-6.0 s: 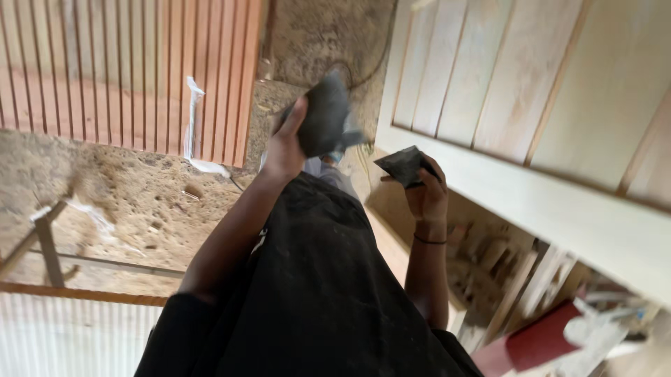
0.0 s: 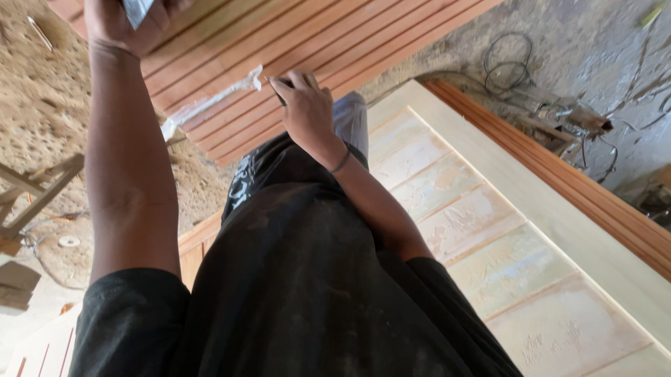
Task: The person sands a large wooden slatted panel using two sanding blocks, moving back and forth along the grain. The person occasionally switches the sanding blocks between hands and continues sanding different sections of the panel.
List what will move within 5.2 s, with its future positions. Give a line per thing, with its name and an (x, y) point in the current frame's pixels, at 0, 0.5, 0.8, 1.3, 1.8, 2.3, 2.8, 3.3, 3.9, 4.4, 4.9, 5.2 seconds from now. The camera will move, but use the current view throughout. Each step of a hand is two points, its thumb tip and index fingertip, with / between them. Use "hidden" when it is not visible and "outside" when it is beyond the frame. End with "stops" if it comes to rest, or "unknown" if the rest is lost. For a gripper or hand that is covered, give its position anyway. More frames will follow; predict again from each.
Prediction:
large dark metal scraper blade: (136, 8) (136, 6) (132, 1) outside (137, 14) (263, 113) (274, 117) (269, 111) (287, 90) (408, 18) outside (275, 36)
small dark metal scraper blade: (277, 90) (336, 43) (347, 56) (401, 62) (448, 28) outside outside outside (408, 9) (485, 29) outside outside
left hand: outside outside outside outside (117, 11)/outside (247, 103)/(252, 82) (258, 106)/(262, 85) (254, 99)/(259, 79) (268, 76)/(284, 60) outside outside (240, 38)/(260, 13)
right hand: (288, 98)/(272, 77) (343, 53)/(334, 32) (354, 65)/(342, 41) (405, 71)/(398, 49) (444, 40)/(437, 12) (433, 25)/(425, 1) (426, 20)/outside (427, 7)/outside (405, 26)/(401, 3) (486, 42)/(488, 9) outside outside

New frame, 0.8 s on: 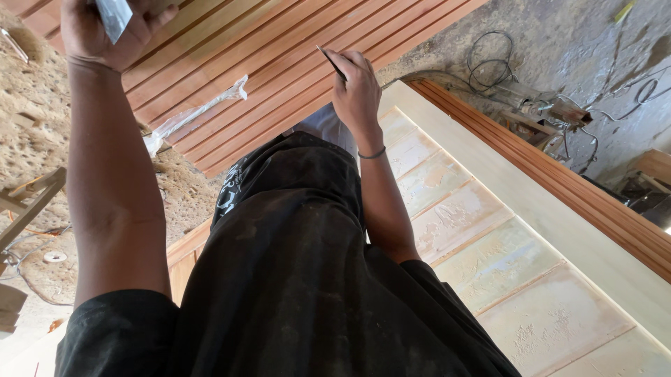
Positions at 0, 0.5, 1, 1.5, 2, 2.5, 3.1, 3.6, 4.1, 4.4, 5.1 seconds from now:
large dark metal scraper blade: (113, 16) (104, 4) (119, 28) (251, 122) (263, 125) (258, 120) (274, 98) (390, 27) (310, 5) (260, 48) (313, 85)
small dark metal scraper blade: (332, 64) (386, 68) (430, 34) (424, 6) outside outside (390, 15) (465, 36) outside outside (404, 77)
left hand: outside outside (98, 27)/outside (234, 113)/(239, 91) (246, 115)/(249, 94) (241, 109)/(246, 88) (255, 86)/(270, 69) outside/(374, 9) outside (225, 51)/(244, 26) (279, 79)/(291, 60)
right hand: (340, 72)/(327, 50) (390, 77)/(382, 56) (427, 45)/(419, 18) (415, 30)/(406, 8) (408, 25)/(395, 3) (409, 13)/outside (388, 32)/(384, 10) (466, 48)/(467, 18) (444, 4)/outside outside (406, 83)/(399, 70)

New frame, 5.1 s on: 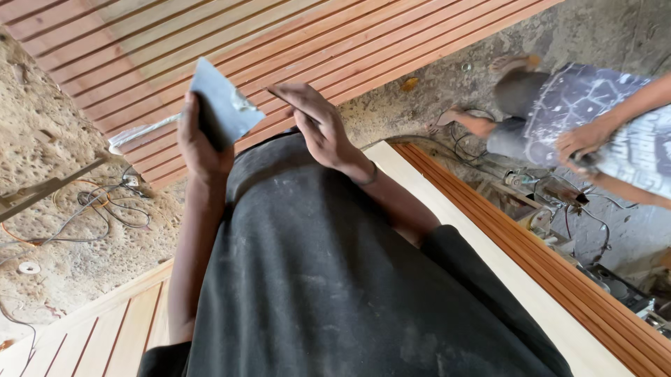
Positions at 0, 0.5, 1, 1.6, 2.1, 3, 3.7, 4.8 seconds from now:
large dark metal scraper blade: (222, 105) (230, 87) (194, 94) (174, 103) (239, 130) (249, 128) stops
small dark metal scraper blade: (289, 102) (322, 103) (276, 118) outside (430, 34) (414, 28) (422, 20) (441, 16)
left hand: (185, 93)/(203, 82) (188, 69)/(201, 66) (151, 78)/(160, 72) (159, 96)/(168, 80) (225, 130)/(234, 114) (233, 122)/(241, 111) stops
right hand: (298, 109)/(279, 93) (324, 126)/(299, 111) (272, 146)/(246, 134) outside (420, 52)/(415, 34) (401, 49)/(397, 24) (411, 40)/(406, 20) (433, 35)/(427, 15)

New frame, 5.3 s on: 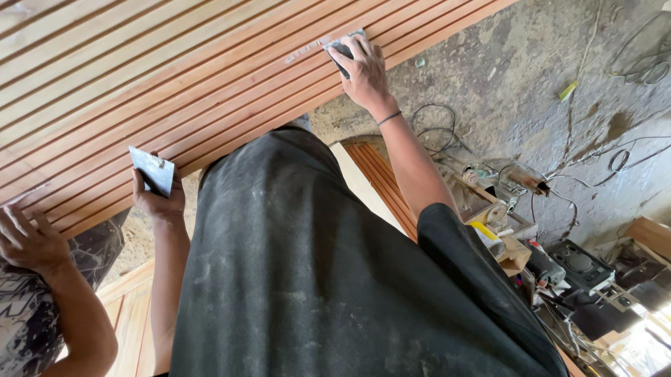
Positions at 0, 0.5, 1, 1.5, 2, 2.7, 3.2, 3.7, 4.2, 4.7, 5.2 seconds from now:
large dark metal scraper blade: (153, 172) (155, 172) (159, 171) (161, 172) (161, 172) (163, 172) (170, 157) (154, 95) (130, 131) (151, 132) (157, 106)
small dark metal scraper blade: (345, 49) (306, 57) (282, 73) (295, 45) (299, 44) (287, 45) (257, 77) (235, 111) (287, 54) (231, 99) (244, 118)
left hand: (130, 170)/(141, 155) (133, 170)/(145, 156) (134, 171)/(148, 156) (136, 171)/(147, 156) (135, 171)/(147, 155) (137, 170)/(150, 155) (140, 154)/(153, 139) (115, 99)/(136, 76) (85, 134)/(105, 115) (105, 135)/(113, 119) (101, 99)/(109, 84)
right hand: (342, 65)/(330, 48) (302, 68)/(308, 52) (280, 81)/(274, 66) (299, 65)/(278, 45) (305, 63)/(283, 44) (284, 60)/(285, 33) (263, 83)/(249, 62) (250, 127)/(227, 114) (283, 68)/(282, 46) (246, 102)/(218, 86) (258, 138)/(223, 128)

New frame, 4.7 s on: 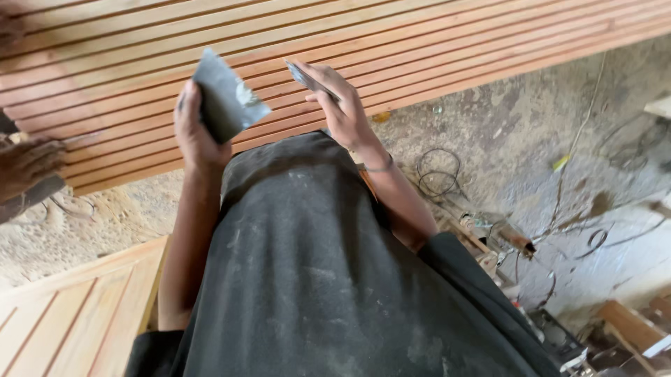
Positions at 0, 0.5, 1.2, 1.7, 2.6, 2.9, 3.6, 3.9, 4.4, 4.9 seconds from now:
large dark metal scraper blade: (226, 96) (250, 70) (257, 78) (224, 105) (237, 132) (239, 131) (242, 131) (256, 122) (367, 61) (344, 108)
small dark metal scraper blade: (309, 82) (336, 91) (327, 104) (411, 99) (449, 81) (448, 65) (461, 62) (436, 68) (451, 75) (432, 128)
left hand: (189, 87)/(197, 77) (211, 50)/(217, 41) (220, 55)/(226, 67) (203, 91)/(220, 81) (221, 122)/(234, 111) (224, 121)/(236, 112) (226, 119)/(237, 111) (240, 112)/(253, 104) (341, 49)/(348, 49) (307, 98)/(315, 86)
right hand: (319, 88)/(303, 67) (339, 113)/(317, 95) (324, 127)/(306, 115) (408, 106)/(402, 89) (442, 95)/(439, 75) (439, 84)/(437, 64) (455, 71)/(456, 56) (431, 78)/(434, 64) (456, 92)/(453, 65) (432, 144)/(421, 128)

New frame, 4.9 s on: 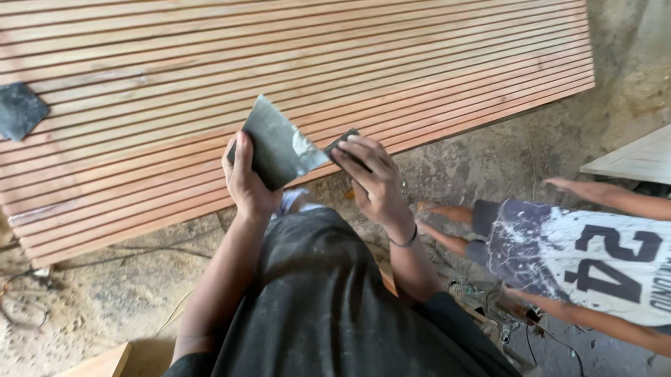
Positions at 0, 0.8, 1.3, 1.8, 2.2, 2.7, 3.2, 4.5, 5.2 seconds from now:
large dark metal scraper blade: (277, 145) (330, 115) (313, 94) (275, 114) (285, 110) (296, 109) (301, 109) (316, 111) (321, 112)
small dark metal scraper blade: (345, 148) (382, 121) (404, 127) (388, 126) (385, 125) (390, 125) (400, 123) (416, 118) (421, 113)
left hand: (243, 136)/(251, 130) (306, 102)/(306, 105) (299, 85)/(281, 87) (260, 104)/(241, 111) (268, 100)/(252, 107) (279, 97)/(265, 103) (285, 97)/(272, 102) (303, 97)/(287, 103) (308, 99)/(292, 105)
right hand: (351, 163)/(335, 146) (383, 147)/(371, 139) (401, 135)/(395, 121) (382, 138)/(376, 122) (380, 139)/(374, 124) (384, 134)/(379, 122) (394, 133)/(388, 122) (413, 128)/(406, 116) (420, 127)/(412, 111)

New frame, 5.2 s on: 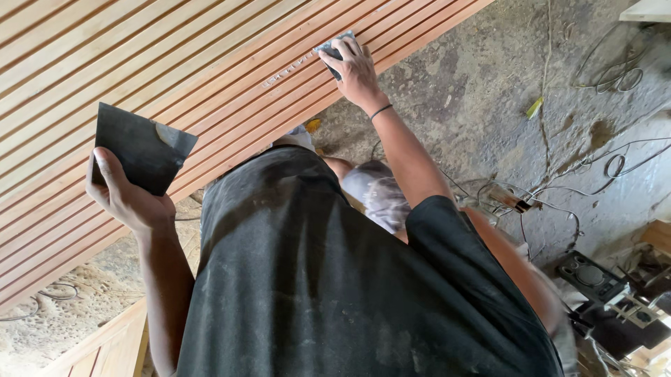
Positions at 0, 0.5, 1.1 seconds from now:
large dark metal scraper blade: (143, 148) (147, 153) (127, 155)
small dark metal scraper blade: (335, 52) (335, 51) (267, 97)
left hand: (97, 157)/(99, 150) (101, 159)/(107, 150) (80, 162)/(89, 150)
right hand: (339, 71)/(321, 54) (338, 61)/(333, 43) (267, 109)/(262, 91)

